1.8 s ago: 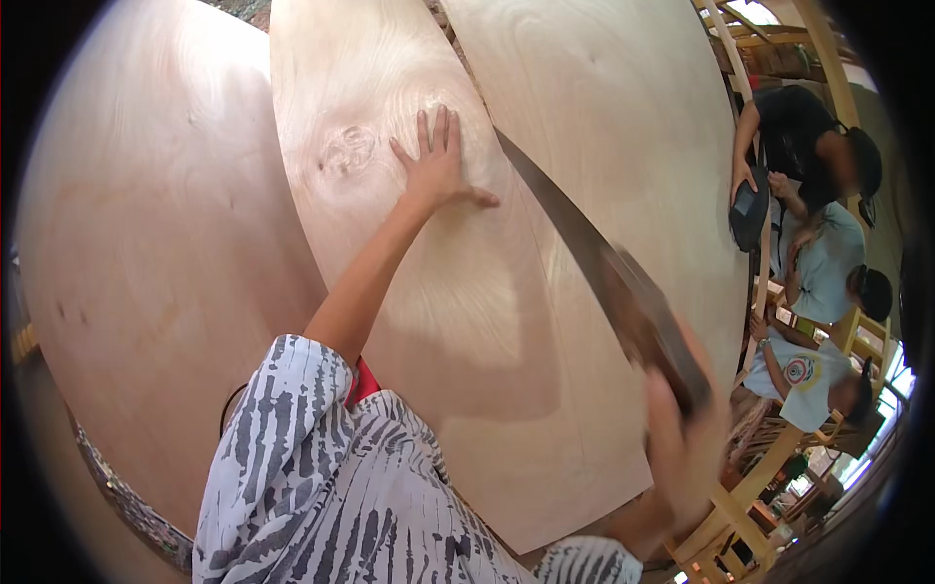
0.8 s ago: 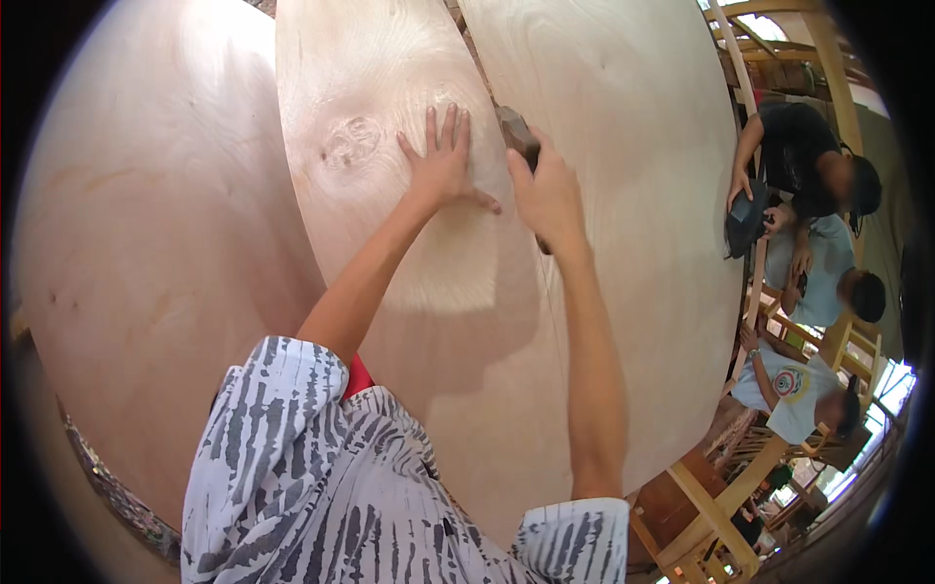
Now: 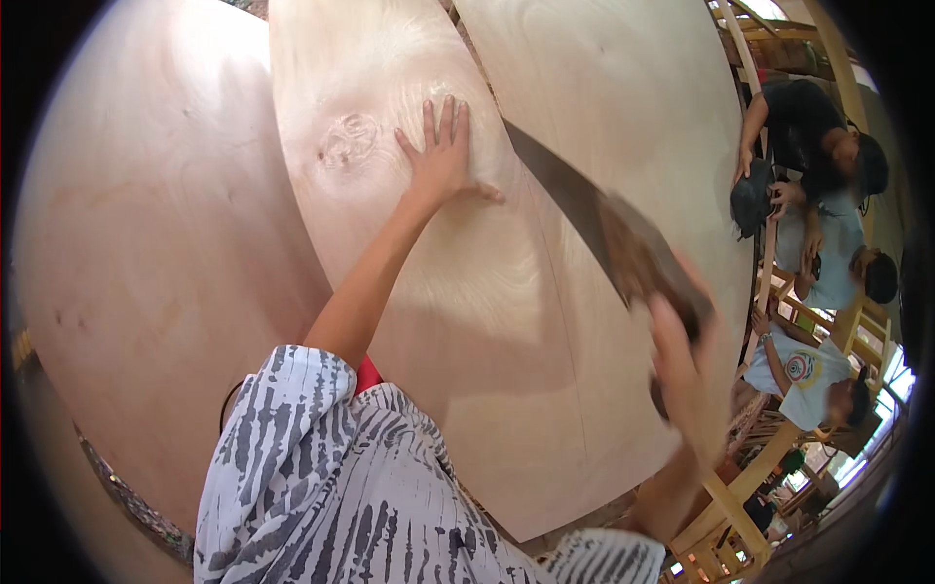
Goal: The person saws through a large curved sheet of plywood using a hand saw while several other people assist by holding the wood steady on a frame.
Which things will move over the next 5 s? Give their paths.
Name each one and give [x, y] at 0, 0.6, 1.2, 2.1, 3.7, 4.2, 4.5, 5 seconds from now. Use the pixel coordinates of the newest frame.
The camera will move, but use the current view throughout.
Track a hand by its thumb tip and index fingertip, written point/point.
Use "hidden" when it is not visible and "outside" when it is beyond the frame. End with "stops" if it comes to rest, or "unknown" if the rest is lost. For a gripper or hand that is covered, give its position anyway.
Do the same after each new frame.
hand saw with wooden handle: [617, 245] [587, 208] [559, 167] [683, 373] [553, 172] [574, 231] [540, 170] [614, 289]
right hand: [659, 303]/[669, 265] [607, 240]/[621, 206] [573, 183]/[584, 165] [719, 478]/[735, 426] [564, 209]/[577, 188] [596, 295]/[613, 254] [545, 197]/[563, 175] [639, 355]/[650, 317]

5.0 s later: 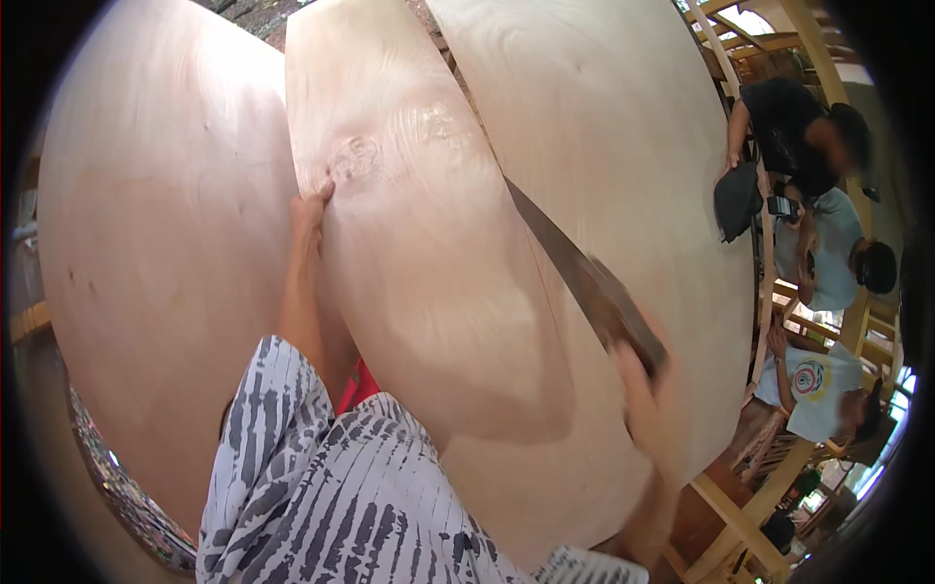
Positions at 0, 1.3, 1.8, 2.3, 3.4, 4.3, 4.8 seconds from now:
hand saw with wooden handle: [593, 289] [562, 257] [544, 209] [571, 307] [637, 405] [577, 319] [616, 416]
left hand: [330, 182]/[322, 184] [329, 172]/[317, 175] [339, 165]/[329, 167] [317, 173]/[309, 174] stops
right hand: [622, 349]/[632, 315] [575, 286]/[586, 257] [553, 231]/[564, 210] [601, 367]/[615, 327] [667, 485]/[684, 439] [588, 377]/[607, 338] [635, 494]/[654, 450]

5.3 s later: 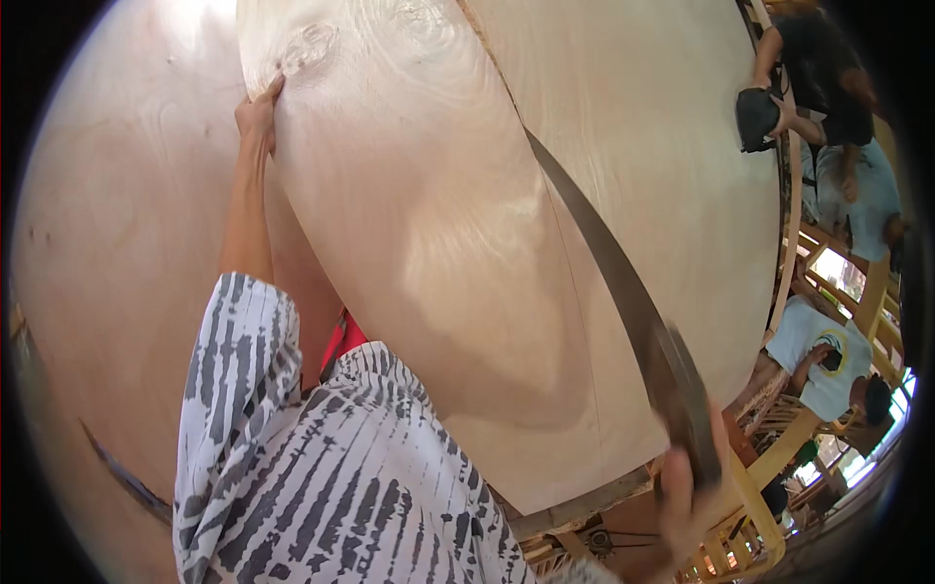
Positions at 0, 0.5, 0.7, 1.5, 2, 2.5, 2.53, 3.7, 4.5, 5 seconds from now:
hand saw with wooden handle: [647, 333] [560, 173] [650, 350] [631, 347] [628, 317] [585, 211] [611, 258] [555, 181] [641, 318] [570, 209]
left hand: [269, 84]/[261, 94] [277, 75]/[267, 86] [264, 80]/[257, 89] [268, 73]/[261, 80] [260, 80]/[252, 86] [274, 71]/[264, 77] [275, 71]/[264, 77] [267, 67]/[257, 75] [259, 77]/[249, 82] [269, 65]/[260, 72]
right hand: [668, 413]/[688, 361] [581, 227]/[595, 186] [680, 462]/[703, 402] [645, 443]/[669, 393] [659, 395]/[674, 346] [602, 271]/[617, 229] [623, 314]/[637, 269] [574, 230]/[588, 193] [650, 372]/[667, 324] [586, 260]/[598, 225]

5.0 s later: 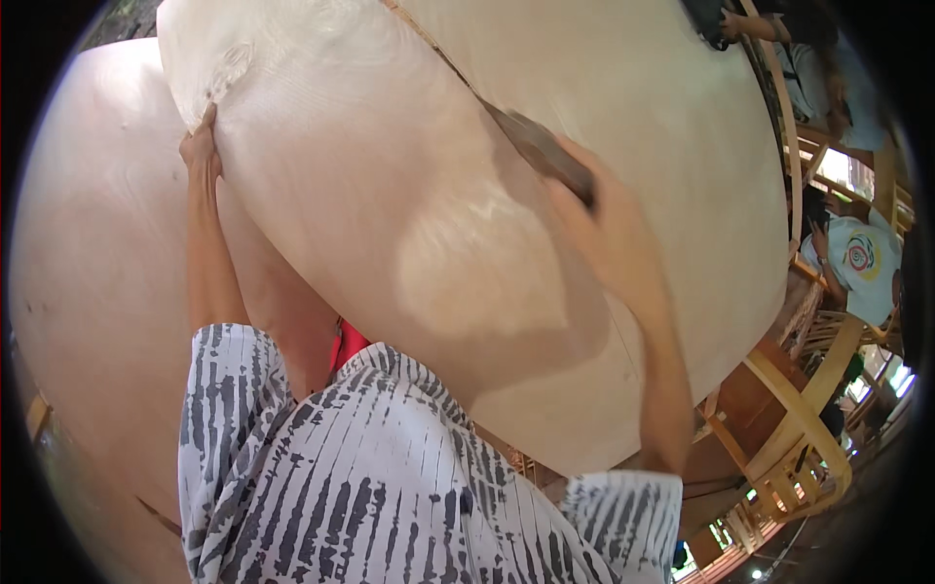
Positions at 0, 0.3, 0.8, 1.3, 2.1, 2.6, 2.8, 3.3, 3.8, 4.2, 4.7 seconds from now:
hand saw with wooden handle: [539, 149] [669, 324] [661, 311] [600, 233] [697, 372] [555, 200] [538, 192] [517, 202] [529, 206] stops
left hand: [219, 102]/[216, 111] [207, 110]/[203, 117] [208, 110]/[205, 120] [205, 108]/[201, 118] [207, 111]/[205, 121] [224, 112]/[223, 117] [210, 111]/[212, 113] [203, 126]/[209, 132] [220, 129]/[223, 135] [216, 123]/[206, 141] [221, 125]/[210, 143]
right hand: [570, 201]/[577, 160] [713, 422]/[731, 363] [712, 411]/[723, 349] [630, 296]/[637, 239] [725, 480]/[753, 415] [563, 232]/[572, 191] [549, 227]/[559, 183] [523, 236]/[540, 197] [531, 240]/[547, 202] [536, 239]/[552, 203] [538, 239]/[554, 206]

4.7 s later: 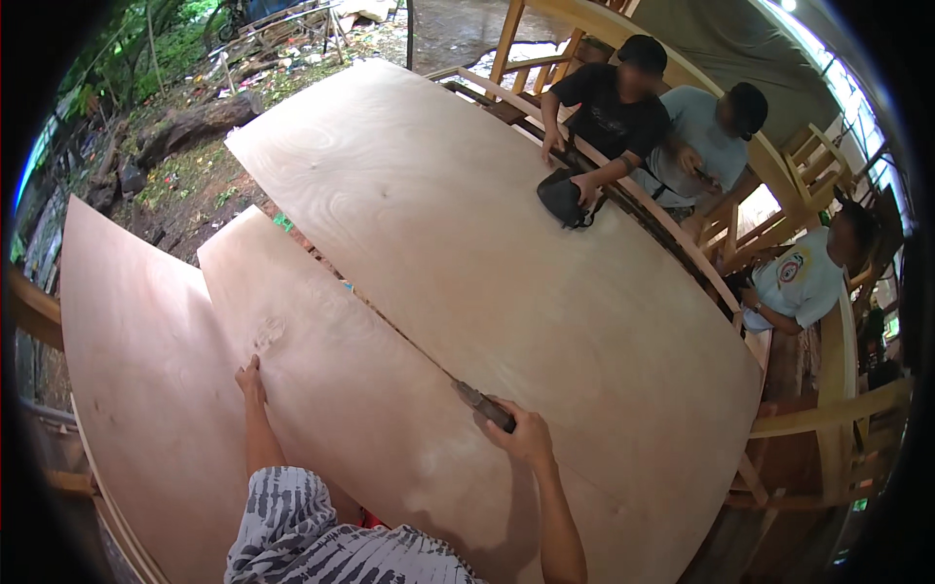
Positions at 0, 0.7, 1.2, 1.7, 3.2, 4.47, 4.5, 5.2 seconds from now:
left hand: [254, 353]/[243, 365] [252, 353]/[246, 363] [254, 354]/[244, 365] [255, 353]/[246, 363] [255, 353]/[263, 359] [250, 349]/[239, 359] stops

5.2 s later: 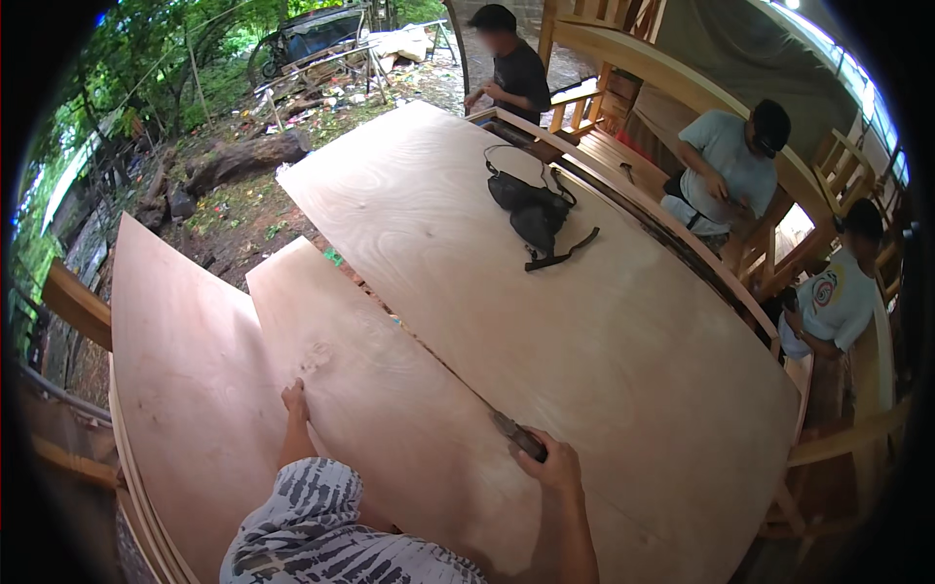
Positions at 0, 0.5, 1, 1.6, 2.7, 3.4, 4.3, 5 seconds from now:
hand saw with wooden handle: [517, 434] [520, 434] [530, 436] [528, 433] [529, 439] [580, 483] [490, 457] [498, 450]
left hand: [299, 376]/[291, 384] [306, 376]/[298, 384] [317, 377]/[308, 384] [313, 378]/[303, 387] [311, 381]/[305, 389] [501, 474]/[450, 423] [481, 456]/[437, 400] [481, 452]/[439, 398]
right hand: [520, 454]/[529, 430] [524, 456]/[534, 432] [532, 455]/[542, 433] [531, 452]/[540, 429] [530, 455]/[541, 433] [620, 515]/[626, 481] [511, 481]/[520, 454] [517, 473]/[523, 447]

